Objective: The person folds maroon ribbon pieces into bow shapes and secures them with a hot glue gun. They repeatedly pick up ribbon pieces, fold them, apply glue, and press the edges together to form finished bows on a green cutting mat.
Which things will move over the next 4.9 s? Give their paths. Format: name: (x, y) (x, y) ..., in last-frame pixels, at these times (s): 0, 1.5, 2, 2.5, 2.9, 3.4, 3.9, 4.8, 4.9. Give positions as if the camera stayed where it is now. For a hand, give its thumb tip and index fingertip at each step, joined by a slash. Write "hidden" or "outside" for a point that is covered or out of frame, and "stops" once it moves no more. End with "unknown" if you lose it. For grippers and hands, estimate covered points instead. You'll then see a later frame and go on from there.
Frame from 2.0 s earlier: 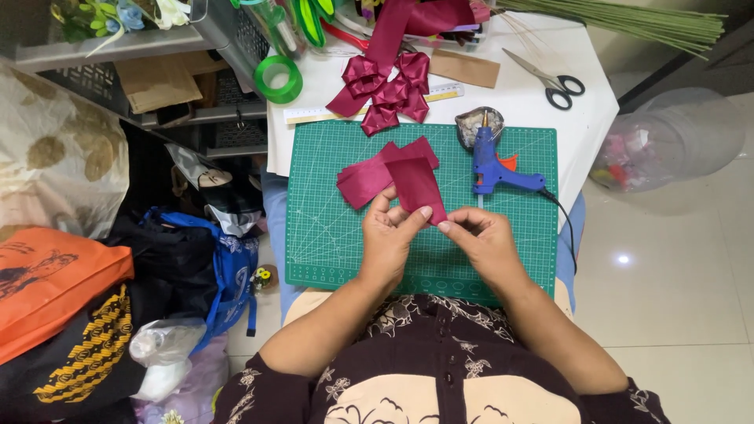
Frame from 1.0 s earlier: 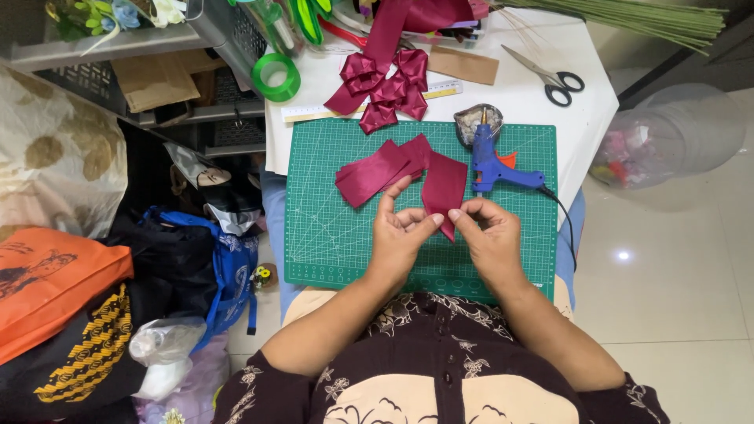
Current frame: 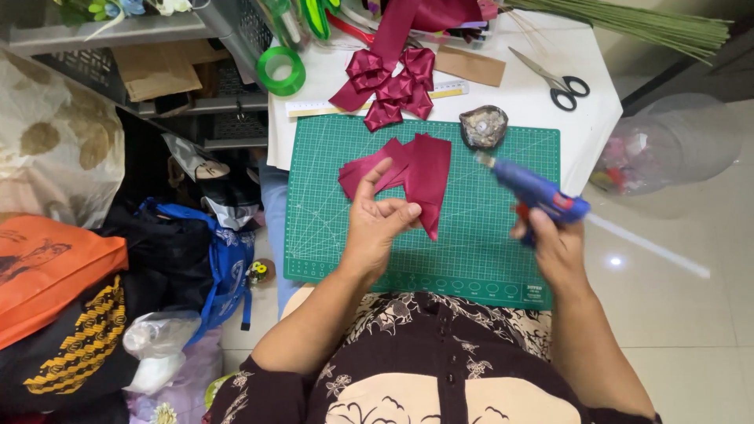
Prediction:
maroon ribbon piece: (428, 180) (435, 194) (420, 179) (421, 179) (437, 188) (436, 191) (426, 190) (434, 190) (433, 190)
blue hot glue gun: (536, 192) (521, 255) (502, 161) (486, 167) stops
left hand: (420, 208)/(388, 162) (427, 226)/(379, 167) (411, 211)/(373, 165) (412, 209)/(372, 166) (429, 219)/(386, 169) (431, 220)/(398, 174) (421, 212)/(388, 170) (431, 223)/(387, 176) (430, 222)/(385, 174)
right hand: (535, 210)/(520, 196) (508, 266)/(510, 256) (502, 168)/(513, 153) (476, 190)/(472, 174) (436, 218)/(439, 219) (434, 219)/(444, 226) (449, 224)/(462, 190) (442, 225)/(447, 226) (440, 233)/(447, 219)

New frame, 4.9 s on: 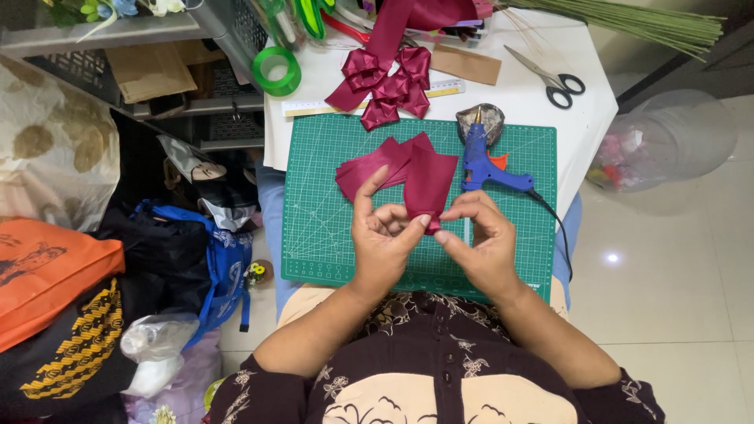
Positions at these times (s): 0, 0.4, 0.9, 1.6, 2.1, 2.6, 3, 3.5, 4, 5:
maroon ribbon piece: (429, 187) (430, 189) (430, 189) (437, 194) (446, 198) (465, 189) (464, 188) (448, 182) stops
blue hot glue gun: (481, 164) (481, 164) (481, 164) (481, 164) (481, 164) (481, 164) (481, 164) (482, 167) (551, 182) (517, 248)
left hand: (426, 220)/(381, 172) (420, 218)/(388, 173) (422, 218)/(390, 173) (432, 230)/(407, 177) (434, 236)/(416, 177) (444, 236)/(416, 171) (440, 226)/(408, 170) (425, 215)/(392, 171) (425, 213)/(416, 201) (423, 215)/(431, 218)
right hand: (437, 230)/(443, 217) (425, 241)/(422, 238) (431, 236)/(432, 234) (438, 234)/(450, 231) (430, 242)/(442, 232) (441, 232)/(445, 211) (443, 222)/(445, 209) (493, 194)/(503, 161) (544, 197)/(528, 186) (513, 258)/(509, 253)

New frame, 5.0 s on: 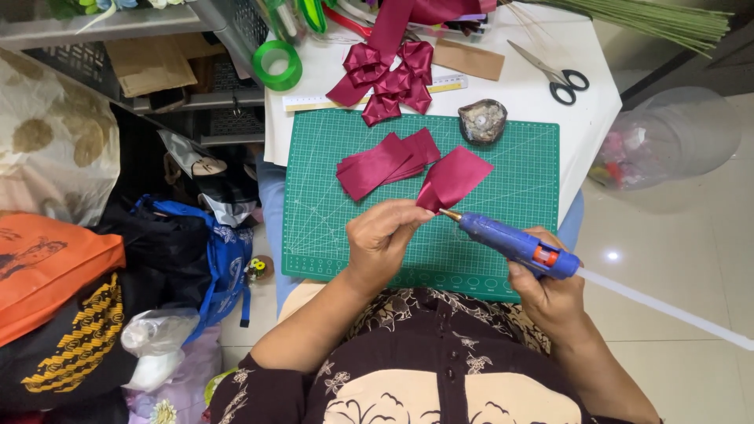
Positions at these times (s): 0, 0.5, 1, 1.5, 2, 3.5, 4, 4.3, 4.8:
maroon ribbon piece: (452, 179) (449, 176) (450, 177) (436, 179) (426, 181) (458, 191) stops
blue hot glue gun: (518, 246) (516, 247) (512, 244) (523, 167) (487, 157) stops
left hand: (424, 213)/(431, 215) (420, 215)/(434, 218) (420, 218)/(430, 219) (415, 212)/(384, 172) (407, 205)/(374, 165) (431, 222)/(404, 173) (430, 223)/(405, 175) (431, 223)/(405, 174) (438, 224)/(433, 192)
right hand: (514, 257)/(510, 251) (510, 257)/(508, 254) (508, 253)/(507, 249) (515, 179)/(524, 178) (502, 178)/(504, 141) (439, 218)/(437, 219) (441, 220)/(446, 223) (444, 218)/(445, 219) (459, 198)/(464, 181)

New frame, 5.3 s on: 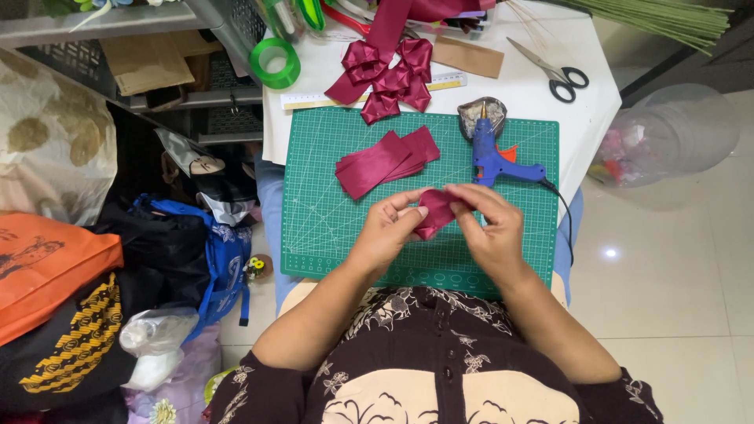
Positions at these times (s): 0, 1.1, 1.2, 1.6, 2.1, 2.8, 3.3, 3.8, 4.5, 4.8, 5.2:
maroon ribbon piece: (436, 212) (433, 198) (430, 193) (429, 190) (429, 190) (426, 198) (433, 191) (440, 197) (432, 221) (429, 221) (429, 215)
left hand: (425, 210)/(430, 190) (424, 211)/(424, 194) (425, 205)/(419, 172) (464, 225)/(466, 215) (455, 222)/(453, 223) (426, 216)/(401, 205) (421, 200)/(411, 201) (435, 212)/(436, 190) (430, 202)/(446, 206) (441, 217)/(444, 211) (434, 208)/(436, 204)
right hand: (454, 201)/(449, 187) (480, 192)/(478, 183) (482, 194)/(483, 192) (458, 216)/(464, 211) (448, 223)/(451, 218) (506, 193)/(502, 221) (501, 187)/(491, 185) (456, 201)/(462, 177) (458, 210)/(443, 211) (453, 214)/(439, 214) (459, 215)/(456, 187)

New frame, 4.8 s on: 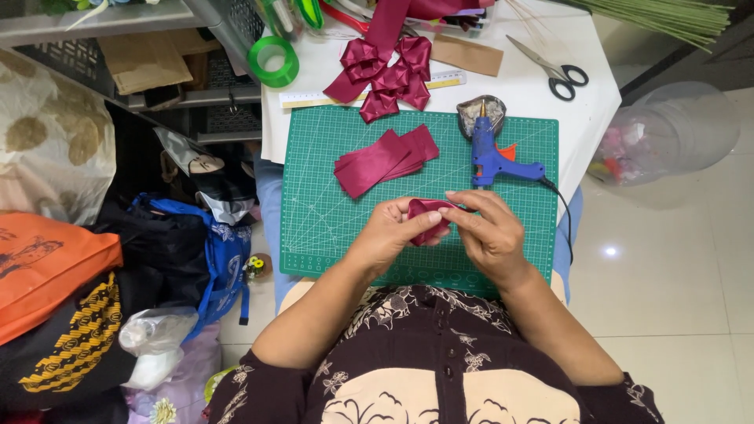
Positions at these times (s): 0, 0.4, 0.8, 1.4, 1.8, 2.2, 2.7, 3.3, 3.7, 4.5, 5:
maroon ribbon piece: (429, 219) (429, 213) (438, 216) (438, 225) (431, 211) (423, 200) (422, 202) (427, 206) (427, 206) (422, 204) (414, 197)
blue hot glue gun: (489, 157) (489, 157) (489, 157) (489, 157) (488, 155) (515, 166) (506, 224) (509, 224) (507, 228) (502, 216) (489, 134)
left hand: (441, 215)/(443, 210) (433, 206)/(436, 202) (441, 214)/(439, 199) (436, 222)/(436, 196) (426, 206)/(423, 185) (417, 196)/(412, 177) (412, 195)/(405, 173) (416, 198)/(413, 176) (416, 198)/(415, 178) (413, 198)/(412, 178) (406, 192)/(400, 172)
right hand: (453, 213)/(439, 212) (459, 213)/(456, 185) (447, 217)/(450, 186) (451, 220)/(450, 186) (516, 184)/(519, 146) (504, 196)/(513, 175) (497, 237)/(498, 263) (502, 237)/(505, 268) (504, 242)/(505, 261) (505, 235)/(506, 235) (502, 157)/(503, 122)

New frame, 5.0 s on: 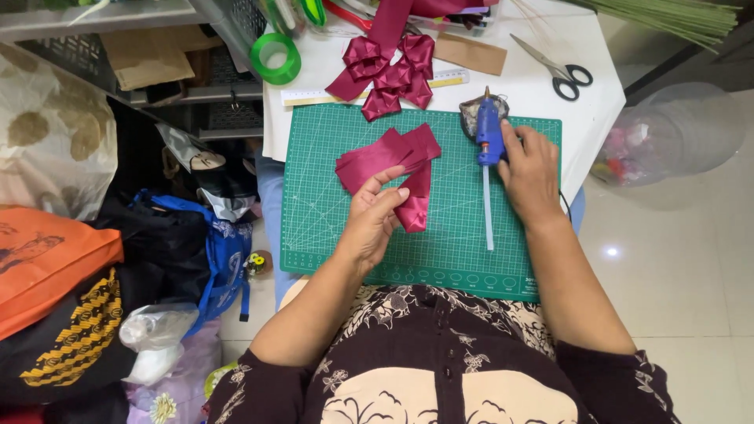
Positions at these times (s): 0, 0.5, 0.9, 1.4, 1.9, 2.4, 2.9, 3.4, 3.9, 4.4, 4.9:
maroon ribbon piece: (415, 198) (426, 211) (428, 210) (425, 208) (424, 207) (424, 208) (426, 209) (430, 216) (417, 215) (414, 209) (414, 207)
blue hot glue gun: (490, 135) (492, 146) (492, 146) (492, 146) (492, 146) (492, 146) (492, 146) (492, 146) (490, 148) (501, 201) (480, 217)
left hand: (406, 193)/(401, 172) (419, 202)/(409, 172) (422, 206)/(411, 173) (429, 212)/(418, 177) (425, 211)/(413, 173) (425, 212)/(412, 174) (426, 213)/(415, 174) (434, 217)/(424, 181) (418, 209)/(405, 173) (417, 201)/(415, 179) (416, 201)/(415, 180)
right hand: (503, 158)/(504, 123) (438, 201)/(432, 175) (435, 206)/(432, 171) (434, 210)/(432, 176) (438, 212)/(431, 180) (439, 213)/(430, 183) (440, 190)/(440, 185) (435, 198)/(434, 192) (506, 176)/(514, 140) (496, 223)/(500, 194) (480, 231)/(487, 230)

